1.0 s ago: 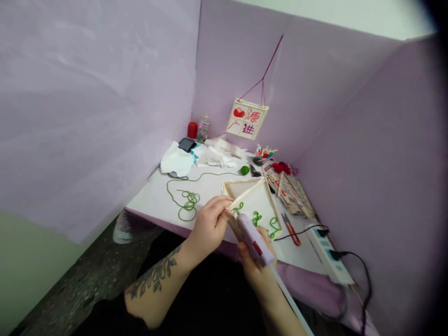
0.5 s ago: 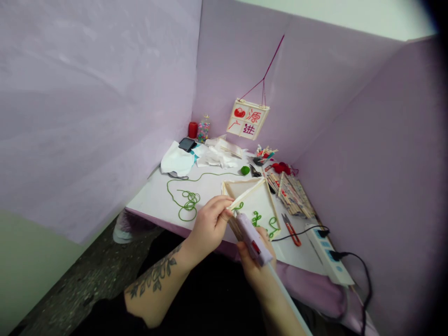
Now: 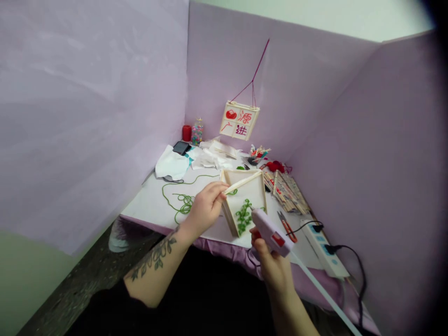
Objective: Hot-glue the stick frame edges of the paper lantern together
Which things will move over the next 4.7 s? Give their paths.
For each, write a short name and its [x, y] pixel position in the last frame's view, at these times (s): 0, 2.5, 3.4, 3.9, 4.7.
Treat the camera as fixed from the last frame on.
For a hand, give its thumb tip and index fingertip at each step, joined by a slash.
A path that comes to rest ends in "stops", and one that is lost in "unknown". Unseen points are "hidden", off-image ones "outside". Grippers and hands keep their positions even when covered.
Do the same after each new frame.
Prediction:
triangular stick-framed paper lantern with green yarn: [243, 198] [245, 178] stops
lilac hot glue gun: [270, 232] [251, 194] stops
left hand: [226, 193]/[233, 191] [259, 230]/[270, 236] [261, 230]/[268, 231] [261, 234]/[268, 235] [261, 232]/[269, 231]
right hand: [254, 239]/[252, 233] [245, 203]/[242, 207] [248, 202]/[253, 206] [252, 203]/[265, 207] [248, 204]/[255, 204]

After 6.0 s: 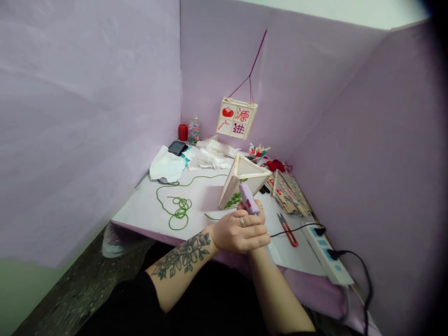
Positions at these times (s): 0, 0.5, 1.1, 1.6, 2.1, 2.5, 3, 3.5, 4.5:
lilac hot glue gun: [248, 199] [248, 199] [246, 200] [249, 224] [248, 225] [250, 225] [252, 220] [257, 253] [256, 262]
left hand: [260, 239]/[268, 240] [259, 237]/[268, 238] [261, 240]/[267, 236] [237, 272]/[241, 248] [240, 245]/[235, 252] [241, 247]/[237, 249] [241, 244]/[240, 255] [256, 281]/[247, 284] [253, 282]/[246, 293]
right hand: [247, 208]/[257, 210] [246, 207]/[258, 210] [237, 222]/[242, 215] [246, 227]/[252, 214] [249, 238]/[251, 219] [255, 238]/[256, 218] [254, 233]/[258, 215] [257, 247]/[257, 233] [261, 253]/[258, 245]

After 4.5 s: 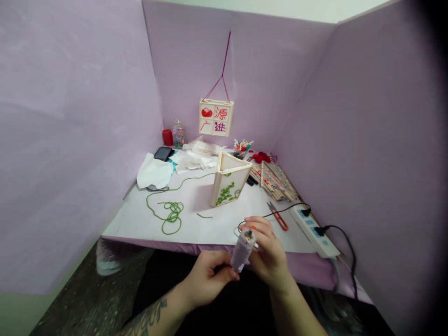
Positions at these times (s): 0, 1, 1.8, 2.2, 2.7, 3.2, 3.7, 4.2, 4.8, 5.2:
lilac hot glue gun: [243, 250] [246, 211] [237, 207] [233, 196] stops
left hand: [241, 269]/[238, 281] [243, 240]/[233, 213] [230, 219]/[227, 205] [228, 207]/[222, 197] [229, 207]/[222, 196] [229, 207]/[224, 196] [229, 206]/[222, 199] stops
right hand: [248, 241]/[242, 233] [246, 222]/[237, 216] [245, 225]/[243, 234] [240, 213]/[238, 222] [239, 211]/[237, 221] [240, 211]/[237, 221] [239, 211]/[237, 220] stops

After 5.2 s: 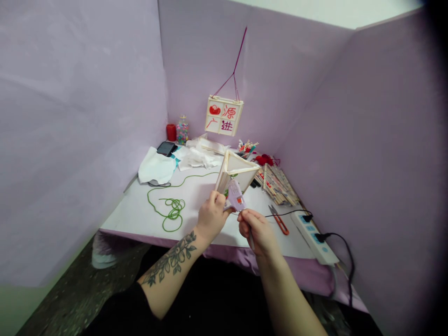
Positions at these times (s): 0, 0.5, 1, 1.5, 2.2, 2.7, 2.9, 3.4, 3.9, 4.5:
lilac hot glue gun: [235, 196] [235, 196] [236, 199] [235, 197] [236, 196] [235, 196] [235, 196] [234, 197] [233, 200] [277, 218]
left hand: [232, 207]/[224, 201] [230, 207]/[224, 202] [230, 210]/[224, 202] [231, 208]/[225, 195] [232, 207]/[225, 198] [231, 206]/[224, 198] [231, 207]/[223, 199] [230, 207]/[222, 202] [232, 215]/[224, 201] [222, 181]/[227, 170]
right hand: [241, 211]/[239, 220] [241, 211]/[238, 221] [241, 213]/[238, 223] [243, 216]/[245, 224] [241, 214]/[243, 222] [241, 214]/[242, 222] [240, 214]/[242, 221] [239, 215]/[241, 222] [249, 227]/[242, 218] [266, 220]/[260, 217]

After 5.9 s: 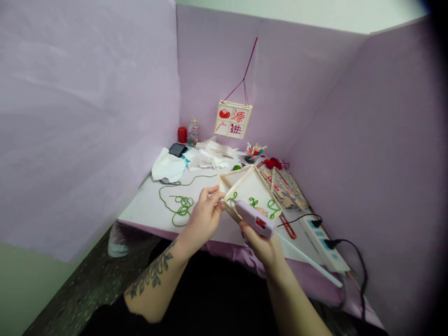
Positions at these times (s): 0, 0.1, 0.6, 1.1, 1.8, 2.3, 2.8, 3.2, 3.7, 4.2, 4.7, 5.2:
triangular stick-framed paper lantern with green yarn: [250, 195] [250, 195] [249, 195] [247, 194] [246, 194] [244, 193] [242, 194] [242, 194] [241, 194] [241, 195] [243, 195] [245, 196]

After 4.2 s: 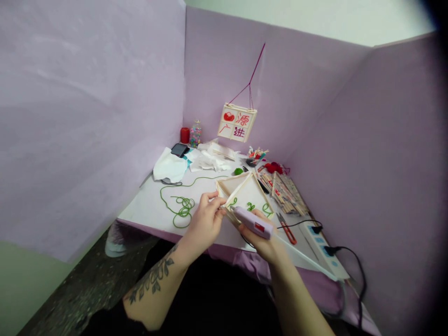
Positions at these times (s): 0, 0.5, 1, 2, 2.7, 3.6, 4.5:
triangular stick-framed paper lantern with green yarn: [245, 199] [247, 198] [249, 200] [260, 221] [269, 226] [276, 229] [276, 228]
lilac hot glue gun: [253, 223] [256, 223] [257, 223] [269, 293] [262, 301] [269, 304] [266, 301]
left hand: [222, 209]/[227, 203] [224, 210]/[228, 205] [226, 210]/[230, 205] [224, 216]/[228, 212] [224, 238]/[231, 233] [226, 243]/[235, 239] [228, 245]/[237, 242]
right hand: [241, 225]/[247, 231] [242, 223]/[251, 232] [244, 224]/[252, 233] [244, 287]/[249, 260] [254, 292]/[251, 268] [260, 284]/[255, 280] [263, 279]/[257, 284]

